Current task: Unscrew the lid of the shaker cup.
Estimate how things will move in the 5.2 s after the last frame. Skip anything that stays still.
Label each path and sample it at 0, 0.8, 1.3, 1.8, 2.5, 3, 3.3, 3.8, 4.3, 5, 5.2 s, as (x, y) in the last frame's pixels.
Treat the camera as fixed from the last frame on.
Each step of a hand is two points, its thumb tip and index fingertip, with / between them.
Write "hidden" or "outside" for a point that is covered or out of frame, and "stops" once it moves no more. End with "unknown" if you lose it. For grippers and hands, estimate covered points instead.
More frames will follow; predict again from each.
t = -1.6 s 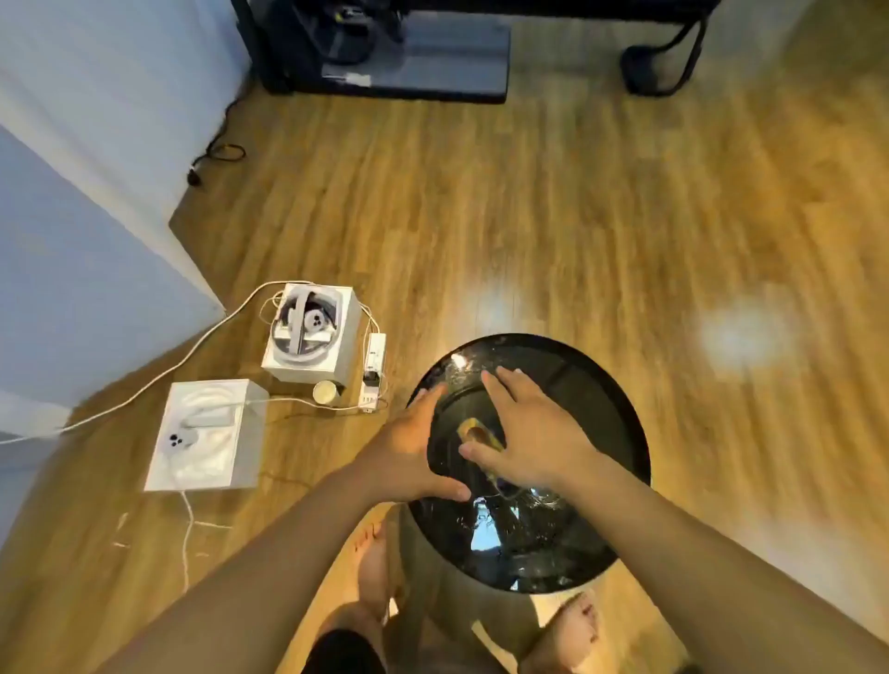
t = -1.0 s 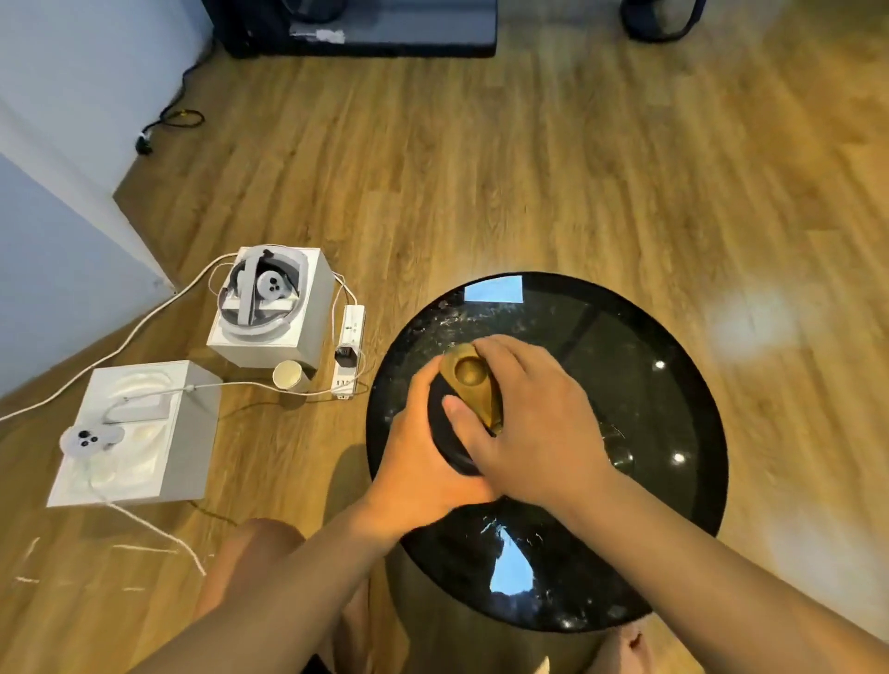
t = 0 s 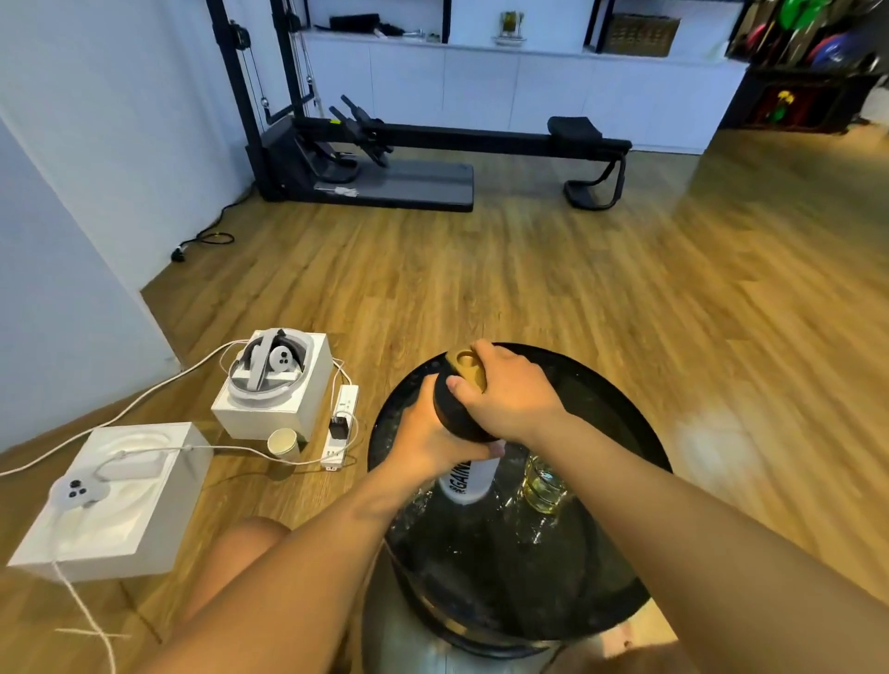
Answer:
left hand: (505, 453)/(462, 389) (498, 459)/(471, 416) (508, 455)/(472, 398) (506, 457)/(469, 400) (504, 455)/(463, 398) (489, 437)/(474, 408) (498, 459)/(463, 381) (487, 457)/(468, 412) (474, 439)/(475, 407) (492, 431)/(475, 393) (503, 454)/(453, 363)
right hand: (450, 377)/(468, 362) (422, 380)/(453, 367) (422, 367)/(459, 359) (416, 367)/(443, 352) (436, 369)/(466, 355) (429, 380)/(472, 341) (443, 418)/(441, 371) (432, 385)/(456, 362) (427, 380)/(455, 352) (436, 398)/(443, 367) (444, 410)/(436, 372)

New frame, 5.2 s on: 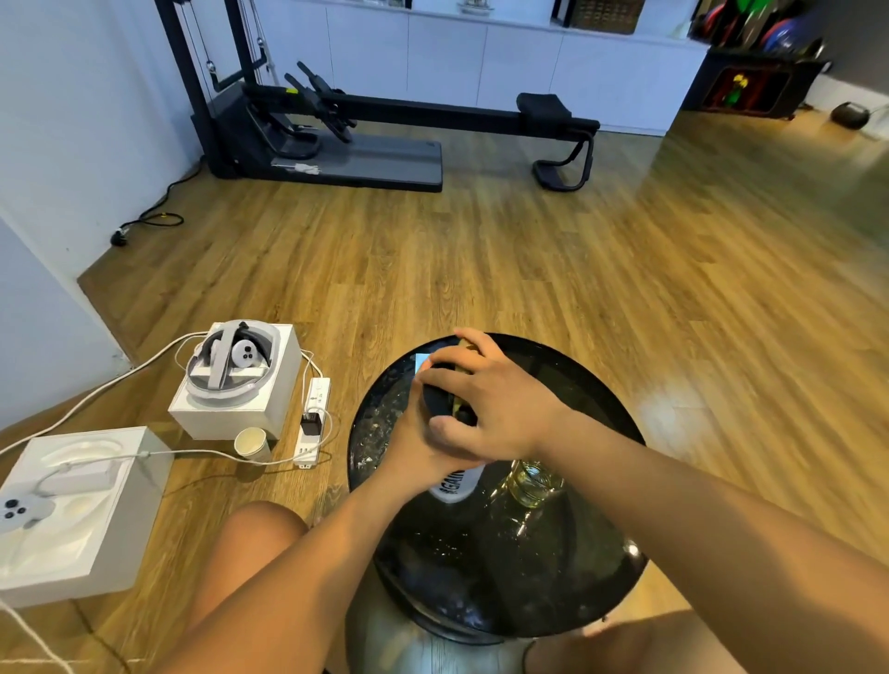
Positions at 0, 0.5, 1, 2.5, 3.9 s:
left hand: (493, 457)/(436, 362) (488, 452)/(438, 373) (458, 452)/(438, 384) (491, 460)/(451, 387) (490, 460)/(456, 392)
right hand: (433, 418)/(421, 375) (422, 404)/(426, 368) (412, 382)/(449, 326) (445, 403)/(414, 360) (426, 387)/(442, 390)

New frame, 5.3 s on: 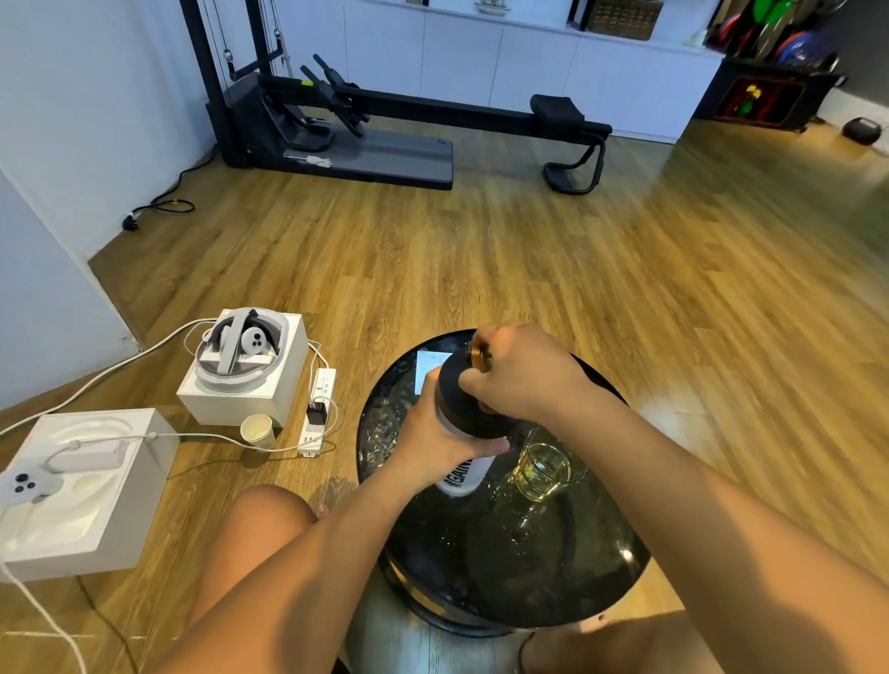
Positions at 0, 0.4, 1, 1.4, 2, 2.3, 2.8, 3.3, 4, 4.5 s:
left hand: (506, 448)/(463, 380) (504, 449)/(464, 380) (505, 449)/(462, 383) (504, 448)/(463, 378) (500, 427)/(466, 389) (507, 449)/(465, 384) stops
right hand: (466, 373)/(476, 362) (476, 359)/(469, 340) (480, 367)/(466, 349) (480, 386)/(458, 351) (454, 372)/(479, 351) (477, 393)/(455, 385) (468, 424)/(462, 347) (456, 388)/(458, 364) (491, 391)/(442, 347) (447, 384)/(448, 365)

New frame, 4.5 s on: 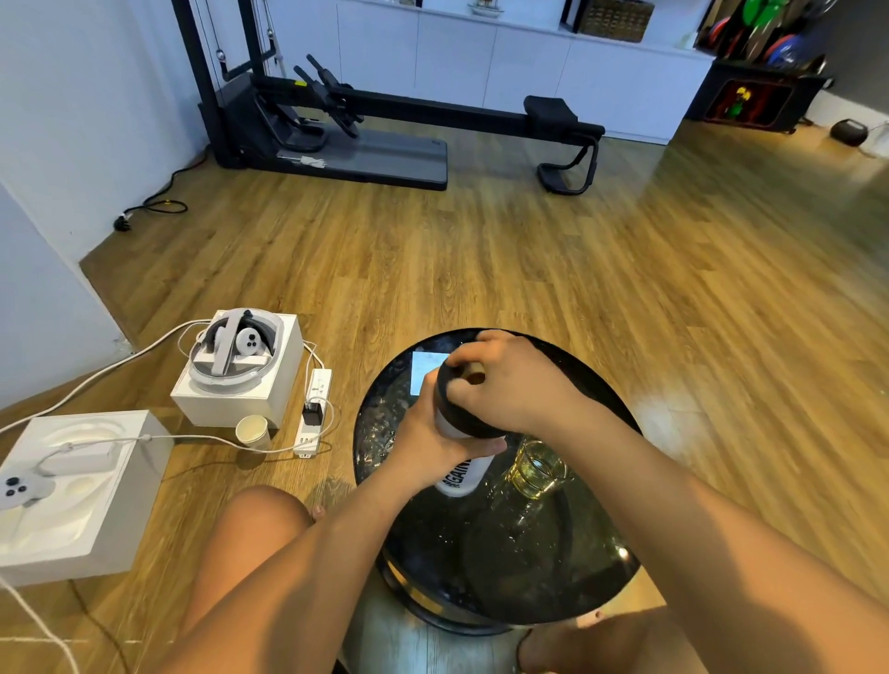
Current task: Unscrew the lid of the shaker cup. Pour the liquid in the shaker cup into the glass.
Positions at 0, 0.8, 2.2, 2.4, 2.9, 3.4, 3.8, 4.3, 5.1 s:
translucent plastic shaker cup: (463, 453) (471, 435) (474, 426) (476, 430) (479, 444) (468, 440) (477, 448) (479, 439) (471, 424)
black shaker lid with gold flip cap: (471, 391) (499, 348) (604, 451) (617, 465) stops
left hand: (505, 448)/(460, 379) (506, 446)/(463, 372) (505, 466)/(460, 396) (510, 466)/(458, 390) (507, 480)/(482, 384) (499, 472)/(485, 381) (503, 477)/(494, 386) (502, 482)/(507, 391) (494, 477)/(511, 392)
right hand: (444, 382)/(444, 363) (475, 384)/(496, 299) (595, 454)/(612, 410) (569, 449)/(581, 402) (441, 499)/(498, 439) (538, 540)/(540, 499) (593, 514)/(597, 503) (585, 512)/(584, 503) (587, 510)/(585, 500)

